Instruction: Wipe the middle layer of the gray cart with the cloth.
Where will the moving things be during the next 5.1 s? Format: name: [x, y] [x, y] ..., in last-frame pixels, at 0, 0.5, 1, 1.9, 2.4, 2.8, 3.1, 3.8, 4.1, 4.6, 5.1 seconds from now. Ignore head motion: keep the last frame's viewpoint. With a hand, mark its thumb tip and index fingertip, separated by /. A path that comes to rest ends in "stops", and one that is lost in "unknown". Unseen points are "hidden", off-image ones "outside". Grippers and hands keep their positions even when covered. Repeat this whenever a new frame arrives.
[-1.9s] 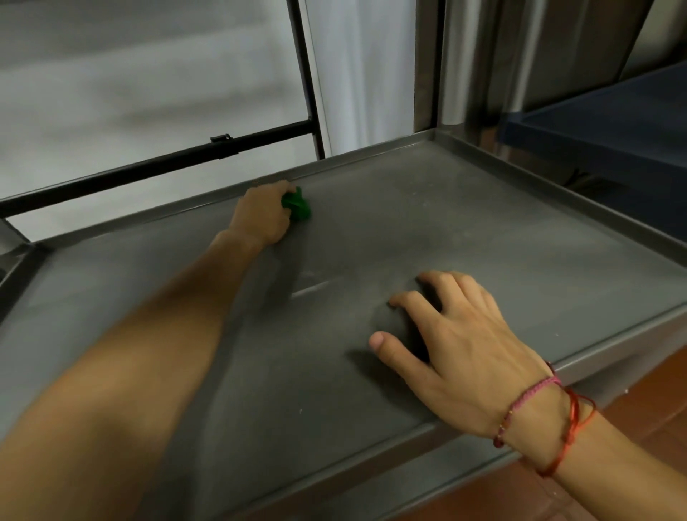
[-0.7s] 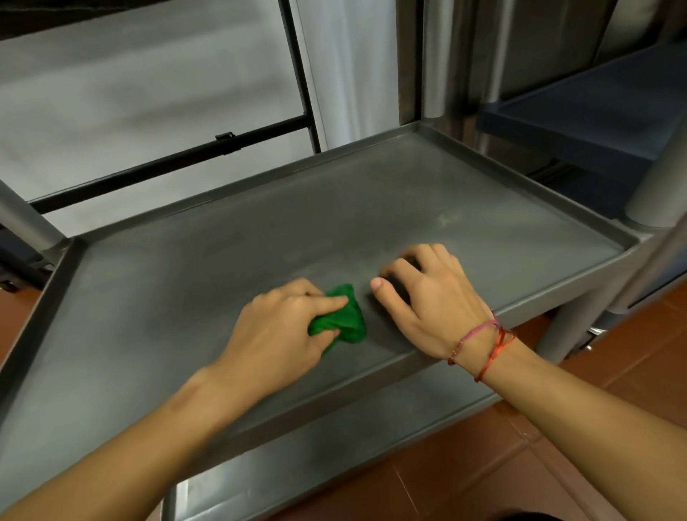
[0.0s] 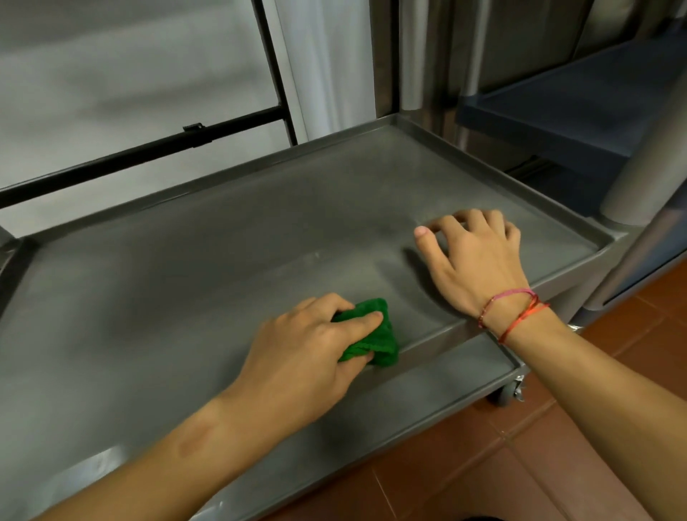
green cloth: [370, 333] [315, 241] [338, 267] [270, 183] [282, 190] [281, 175] [330, 216] [307, 177] [362, 242] [332, 222] [405, 291]
left hand: [368, 359]/[380, 320] [313, 249]/[317, 222] [339, 276]/[346, 252] [262, 184]/[265, 167] [280, 192]/[281, 171] [277, 177]/[278, 158] [325, 226]/[331, 200] [302, 181]/[304, 160] [363, 254]/[372, 226] [332, 226]/[335, 201] [402, 302]/[413, 270]
right hand: [421, 227]/[432, 234] [410, 240]/[419, 247] [410, 239]/[424, 241] [409, 238]/[416, 239] [406, 239]/[415, 241] [410, 238]/[419, 244] [408, 241]/[417, 247] [413, 237]/[422, 250] [417, 235]/[427, 248] [446, 235]/[455, 241] [463, 232]/[472, 233]

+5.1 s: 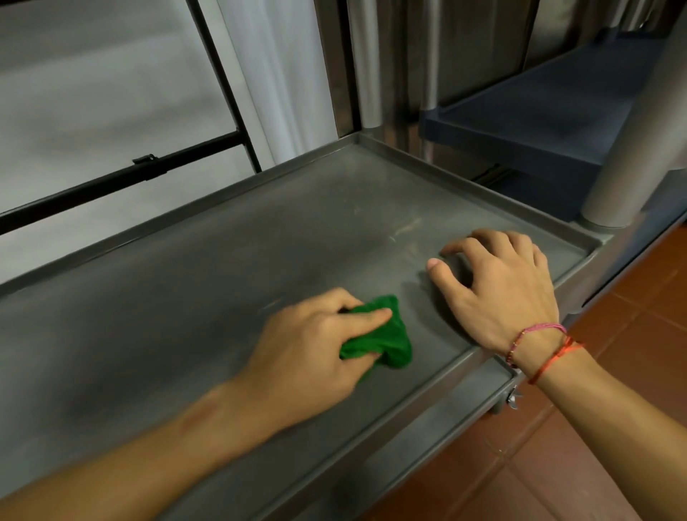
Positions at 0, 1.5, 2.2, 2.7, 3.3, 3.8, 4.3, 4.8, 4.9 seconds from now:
green cloth: [380, 333] [290, 211] [315, 220] [307, 197] [339, 226] [429, 314] [491, 314] [382, 207] [388, 209]
left hand: [376, 348]/[387, 307] [289, 216]/[289, 196] [316, 225]/[317, 199] [308, 201]/[304, 181] [342, 233]/[340, 206] [426, 322]/[430, 281] [500, 332]/[493, 292] [388, 208]/[381, 185] [394, 211]/[389, 187]
right hand: [436, 259]/[446, 255] [474, 226]/[515, 196] [480, 223]/[515, 196] [483, 222]/[516, 195] [485, 221]/[515, 200] [496, 211]/[512, 205] [497, 211]/[508, 197] stops

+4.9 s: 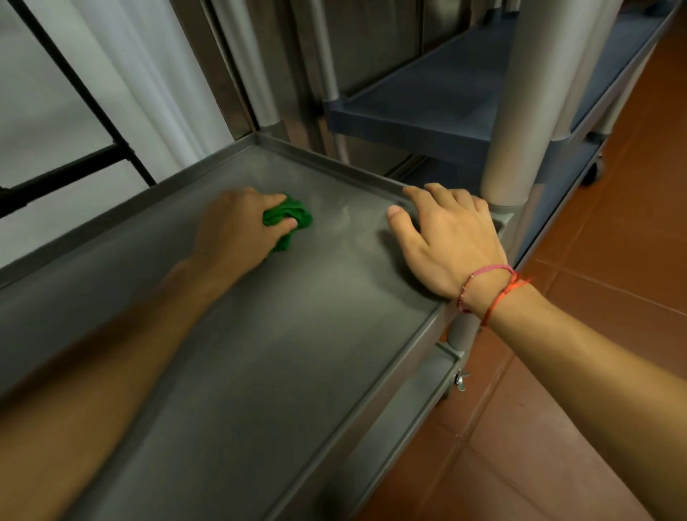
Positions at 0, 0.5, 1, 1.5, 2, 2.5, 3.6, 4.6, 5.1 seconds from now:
green cloth: [288, 217] [327, 244] [191, 187] [280, 210] [196, 182] [316, 184] [342, 190] [433, 247] [330, 201]
left hand: [294, 219]/[286, 193] [327, 253]/[325, 221] [186, 192]/[179, 172] [284, 218]/[282, 189] [198, 185]/[189, 170] [317, 190]/[315, 163] [346, 198]/[344, 170] [428, 243]/[444, 233] [333, 206]/[327, 174]
right hand: [393, 208]/[409, 189] [394, 203]/[403, 190] [394, 205]/[402, 195] [394, 205]/[402, 197] [396, 205]/[403, 197] [394, 205]/[402, 199] [397, 208]/[406, 207] [451, 183]/[441, 156] [429, 195]/[424, 174]

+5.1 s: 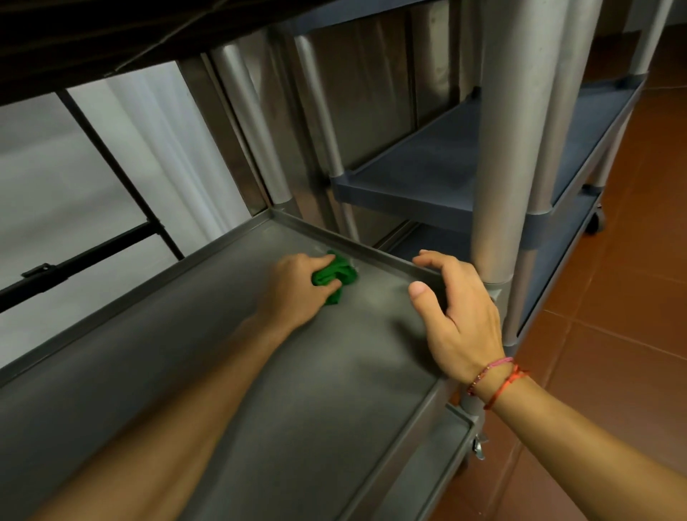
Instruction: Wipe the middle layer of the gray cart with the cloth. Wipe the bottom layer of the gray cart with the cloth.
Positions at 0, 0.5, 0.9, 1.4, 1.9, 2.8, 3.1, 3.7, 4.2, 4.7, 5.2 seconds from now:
green cloth: [335, 275] [410, 342] [327, 317] [416, 428] [169, 460] hidden outside outside outside outside outside
left hand: [337, 280]/[332, 251] [407, 355]/[409, 312] [332, 328]/[325, 293] [424, 445]/[419, 379] [177, 452]/[168, 421] unknown
right hand: [417, 282]/[414, 259] [427, 279]/[414, 263] [417, 281]/[405, 270] [407, 281]/[397, 280] [216, 371]/[220, 389] unknown

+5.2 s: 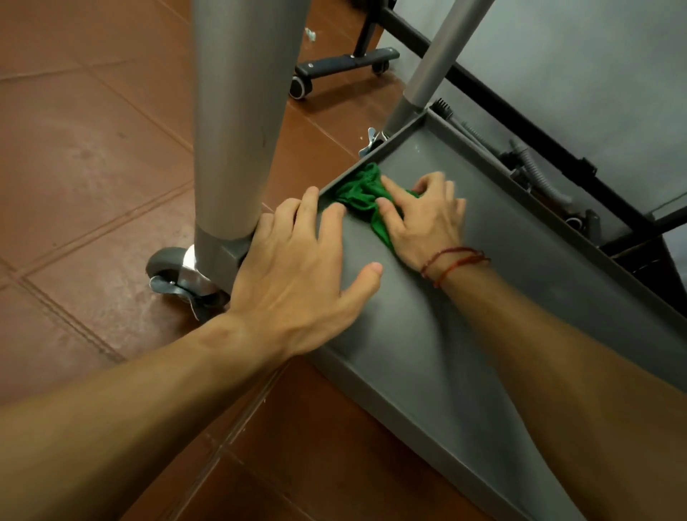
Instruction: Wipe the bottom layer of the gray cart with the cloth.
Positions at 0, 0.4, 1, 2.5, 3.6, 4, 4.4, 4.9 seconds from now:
green cloth: [369, 196] [356, 321] [405, 173] [414, 206] [439, 209] [475, 184] [425, 282] [467, 212]
left hand: [375, 260]/[333, 213] [376, 248]/[333, 213] [365, 267]/[318, 231] [366, 273]/[315, 228] [368, 272]/[312, 230] [375, 267]/[317, 228] [370, 271]/[314, 231] [369, 268]/[317, 227]
right hand: [380, 194]/[383, 172] [344, 309]/[332, 270] [417, 177]/[417, 159] [450, 211]/[432, 197] [470, 217]/[453, 204] [497, 203]/[489, 180] [457, 309]/[446, 288] [493, 223]/[487, 208]

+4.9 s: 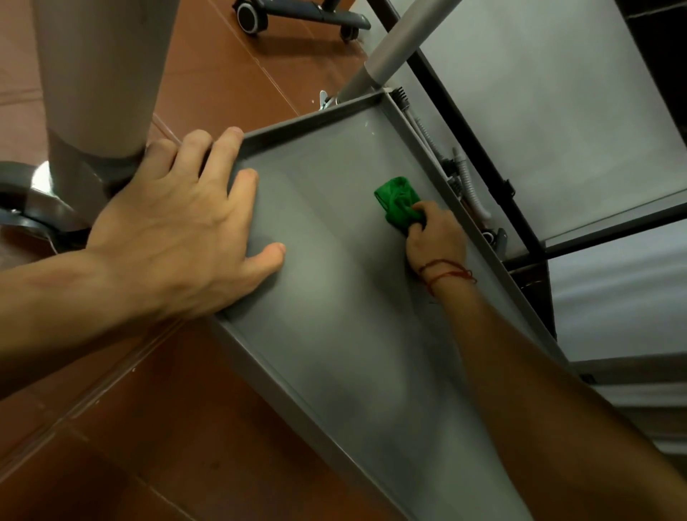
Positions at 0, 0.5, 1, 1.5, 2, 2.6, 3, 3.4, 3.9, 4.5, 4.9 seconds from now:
green cloth: [399, 203] [301, 339] [417, 240] [333, 379] [422, 258] [445, 244] [451, 234] [420, 294] [457, 240] [410, 324] [438, 279]
left hand: [281, 237]/[230, 178] [278, 235]/[229, 168] [284, 237]/[236, 170] [318, 270]/[294, 224] [356, 314]/[342, 272] [352, 317]/[339, 274] [359, 315]/[339, 272] [354, 318]/[340, 274] stops
right hand: [421, 220]/[418, 204] [337, 375]/[327, 347] [432, 259]/[431, 245] [368, 408]/[357, 385] [441, 277]/[439, 262] [467, 261]/[459, 243] [460, 253]/[463, 235] [444, 318]/[438, 294] [465, 270]/[470, 238] [435, 358]/[426, 327] [456, 300]/[454, 277]

